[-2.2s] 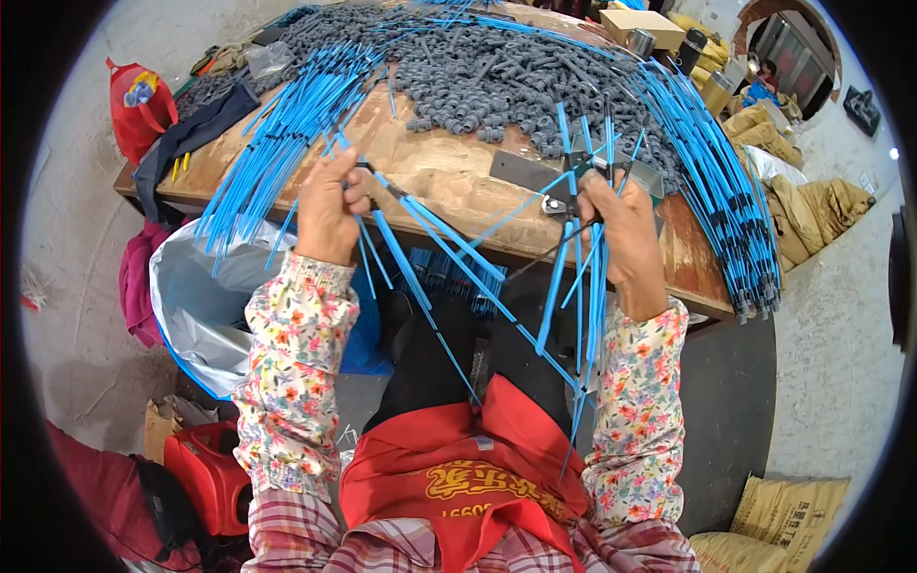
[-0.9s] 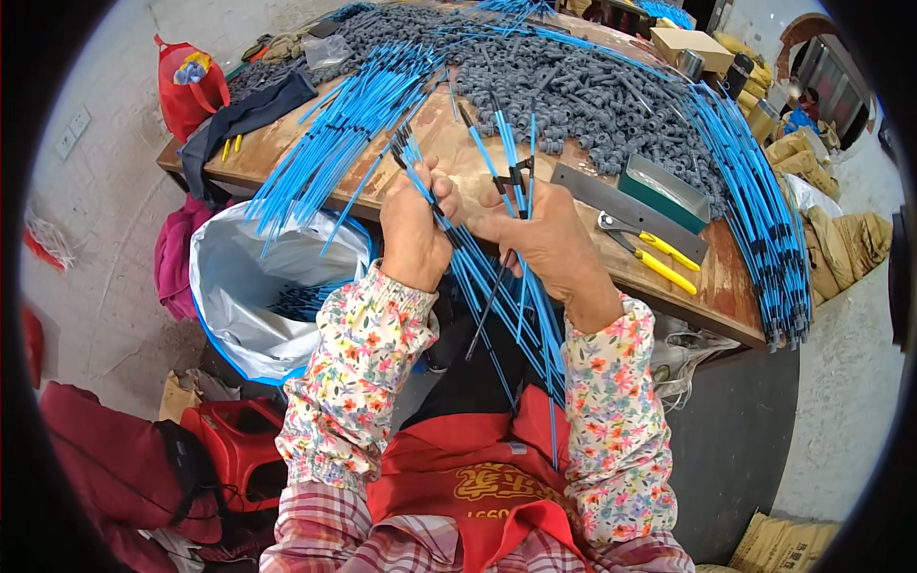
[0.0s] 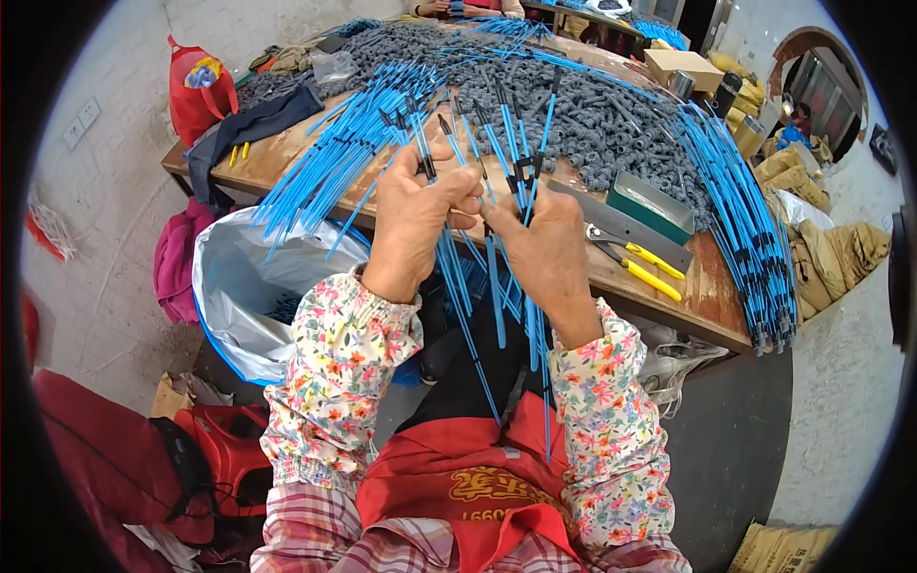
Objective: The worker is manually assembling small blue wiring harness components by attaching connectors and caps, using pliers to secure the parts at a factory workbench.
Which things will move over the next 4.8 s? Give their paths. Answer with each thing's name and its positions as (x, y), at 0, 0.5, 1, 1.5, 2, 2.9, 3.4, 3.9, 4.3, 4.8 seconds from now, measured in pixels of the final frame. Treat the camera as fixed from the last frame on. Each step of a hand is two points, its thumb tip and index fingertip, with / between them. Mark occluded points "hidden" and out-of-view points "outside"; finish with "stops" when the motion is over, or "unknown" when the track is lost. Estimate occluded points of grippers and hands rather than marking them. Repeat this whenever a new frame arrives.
bundle of blue ribs with black tips: (480, 251) (452, 249) (434, 240) (459, 259) (452, 250) (400, 262) (374, 259) (366, 265) (338, 262) (322, 274)
single blue hinged rib: hidden hidden hidden hidden hidden (375, 149) (375, 149) (375, 149) (401, 168) (470, 168)
left hand: (468, 163)/(453, 154) (424, 167)/(416, 154) (460, 175)/(443, 161) (425, 167)/(420, 161) (433, 177)/(435, 154) (357, 201)/(368, 189) (349, 210)/(356, 199) (330, 220)/(341, 213) (305, 233)/(315, 224) (285, 251)/(292, 240)
right hand: (486, 208)/(503, 213) (492, 200)/(506, 191) (458, 208)/(495, 167) (548, 178)/(541, 175) (529, 190)/(542, 191) (425, 197)/(429, 191) (376, 231)/(395, 229) (380, 211)/(395, 216) (418, 142)/(437, 144) (450, 135)/(463, 133)

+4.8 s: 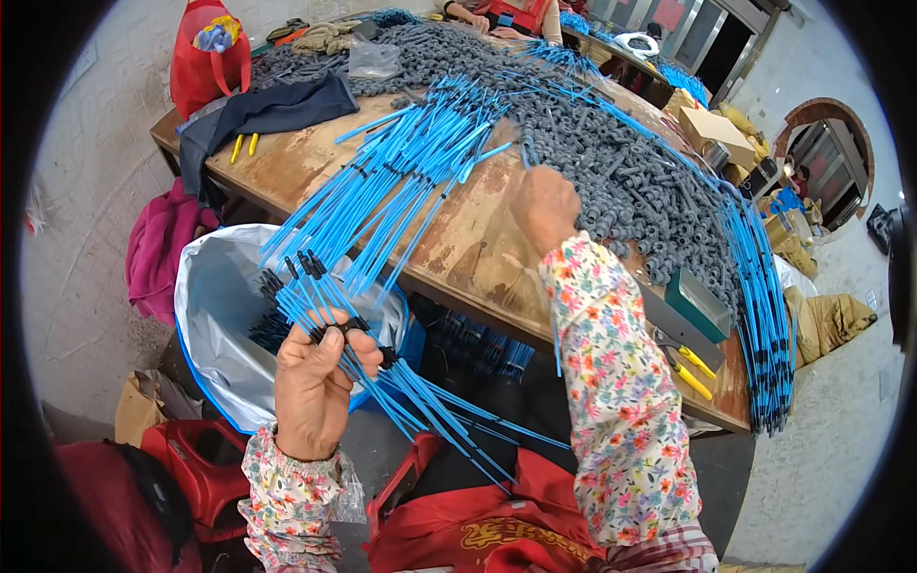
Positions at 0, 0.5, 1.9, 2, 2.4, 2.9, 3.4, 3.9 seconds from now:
bundle of blue ribs with black tips: (384, 370) (412, 355) (405, 337) (391, 341) (377, 340) (396, 349) (423, 369) (715, 548)
single blue hinged rib: (542, 236) (634, 218) hidden hidden hidden hidden hidden hidden
single blue hinged rib: hidden hidden (471, 240) (471, 240) (453, 217) (560, 185) (485, 355) hidden
left hand: (331, 331)/(338, 314) (356, 287)/(368, 271) (345, 274)/(356, 276) (331, 283)/(338, 276) (312, 308)/(317, 283) (341, 301)/(338, 261) (393, 294)/(372, 269) (706, 566)/(753, 489)
right hand: (519, 188)/(533, 188) (643, 256)/(647, 263) (498, 176)/(512, 194) (476, 162)/(495, 176) (472, 154)/(484, 160) (540, 178)/(564, 188) (518, 391)/(534, 391) (619, 501)/(630, 392)

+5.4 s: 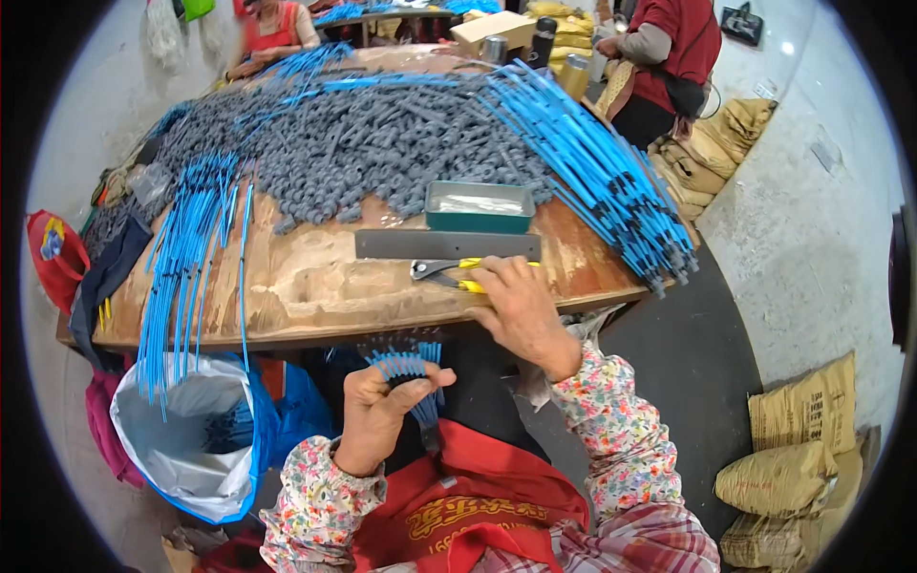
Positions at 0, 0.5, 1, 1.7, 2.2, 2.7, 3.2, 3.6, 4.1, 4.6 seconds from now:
bundle of blue ribs with black tips: (415, 384) (409, 357) (413, 320) (411, 318) stops
left hand: (425, 380)/(436, 371) (424, 364)/(434, 349) (428, 318)/(436, 306) (426, 312)/(434, 301) (423, 307)/(431, 295) unknown
right hand: (480, 311)/(478, 270) (494, 302)/(493, 268) (482, 197)/(481, 189) (481, 194)/(479, 193) (465, 249)/(455, 247) (465, 251)/(446, 237) (459, 253)/(442, 237) (448, 246)/(433, 234) (442, 248)/(420, 232) (449, 244)/(423, 237)

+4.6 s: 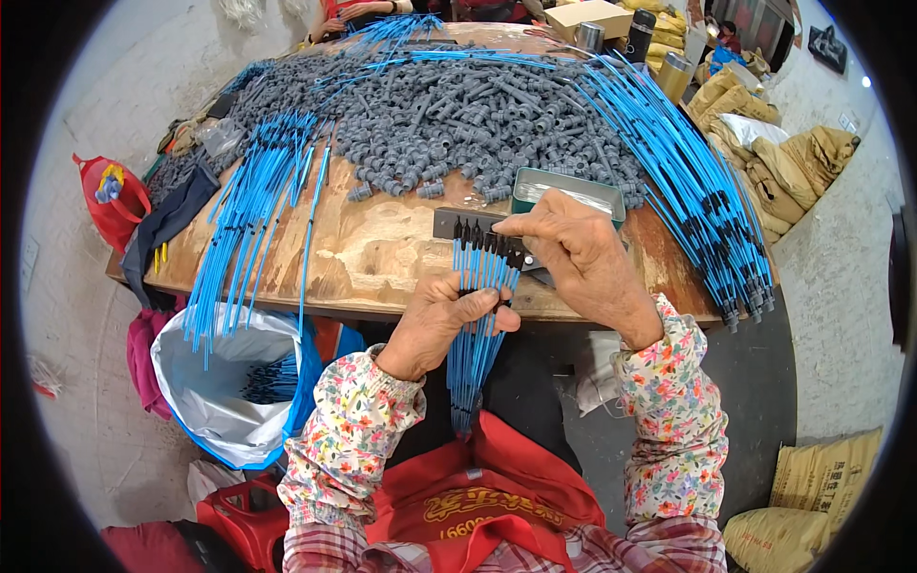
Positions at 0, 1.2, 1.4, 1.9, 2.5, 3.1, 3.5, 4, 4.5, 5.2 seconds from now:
thin metal wire: (509, 248) (500, 245) (499, 247) (493, 245) (472, 242) (478, 250) (474, 264) (475, 283) stops
thin metal wire: hidden hidden hidden hidden hidden hidden hidden (550, 195) (542, 240) (532, 260)
left hand: (493, 287)/(503, 289) (484, 290)/(498, 298) (482, 296)/(496, 299) (481, 298)/(495, 302) (489, 315)/(499, 305) (492, 315)/(500, 298) (488, 316)/(501, 300) (493, 323)/(503, 306) stops
right hand: (537, 241)/(510, 229) (516, 237)/(500, 230) (515, 236)/(496, 228) (519, 230)/(499, 227) (483, 220)/(470, 191) (570, 193)/(575, 195) (569, 190)/(569, 191) (567, 192)/(567, 191) (563, 230)/(559, 224) (555, 261)/(546, 248)

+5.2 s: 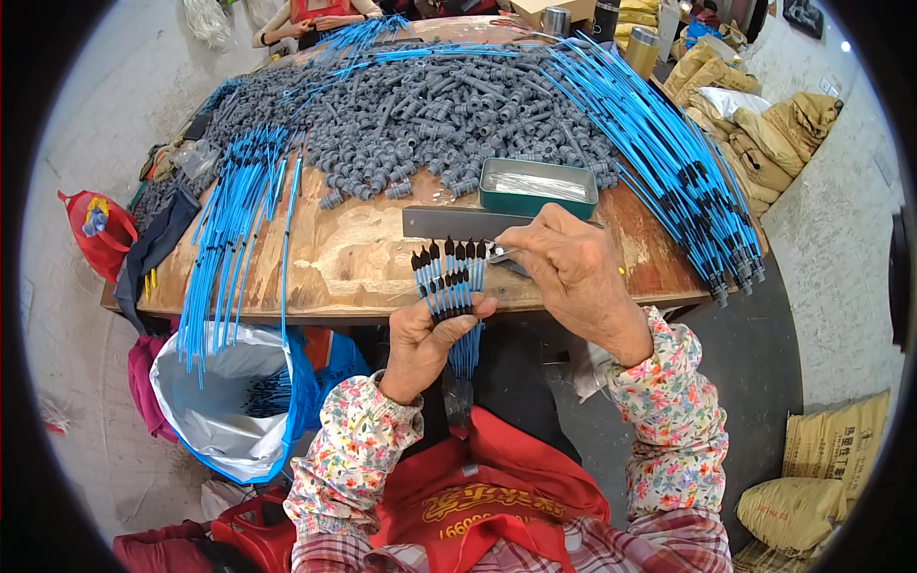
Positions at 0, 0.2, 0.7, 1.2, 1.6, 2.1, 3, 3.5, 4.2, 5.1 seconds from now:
thin metal wire: (447, 279) (448, 279) (447, 279) (446, 279) (446, 281) (442, 280) (437, 278) (436, 278) (429, 284) (426, 285)
thin metal wire: (499, 251) (498, 250) (497, 250) (495, 248) (491, 247) (487, 253) (483, 253) (480, 251) (461, 254) (447, 258)
left hand: (469, 318)/(479, 296) (470, 318)/(480, 295) (468, 317)/(478, 296) (468, 318)/(479, 297) (469, 319)/(481, 298) (466, 321)/(476, 298) (464, 320)/(472, 299) (464, 321)/(470, 296) (460, 326)/(469, 306) (457, 329)/(467, 311)
right hand: (523, 249)/(512, 237) (521, 250)/(513, 240) (524, 254)/(511, 242) (525, 244)/(511, 231) (514, 237)/(502, 228) (508, 247)/(482, 238) (503, 249)/(480, 236) (489, 255)/(473, 236) (469, 251)/(454, 232) (457, 267)/(443, 243)

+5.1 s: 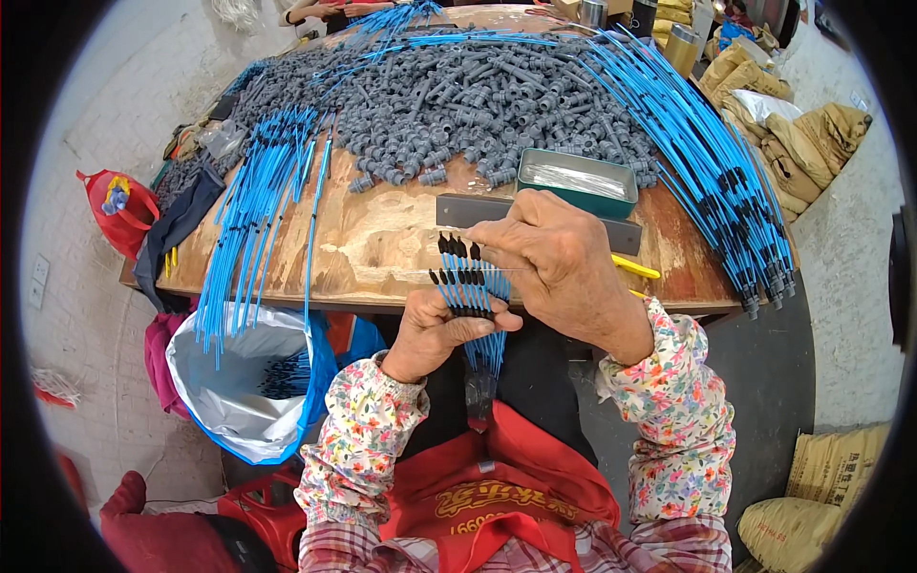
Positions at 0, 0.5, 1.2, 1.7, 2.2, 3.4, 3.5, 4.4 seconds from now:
thin metal wire: (458, 276) (468, 276) (471, 275) (469, 275) (470, 273) (471, 272) (471, 272) (481, 275)
right hand: (495, 261)/(481, 235) (491, 243)/(483, 229) (511, 259)/(495, 240) (504, 248)/(486, 231) (492, 238)/(476, 226) (505, 244)/(486, 225) (501, 253)/(487, 237) (518, 258)/(486, 201)

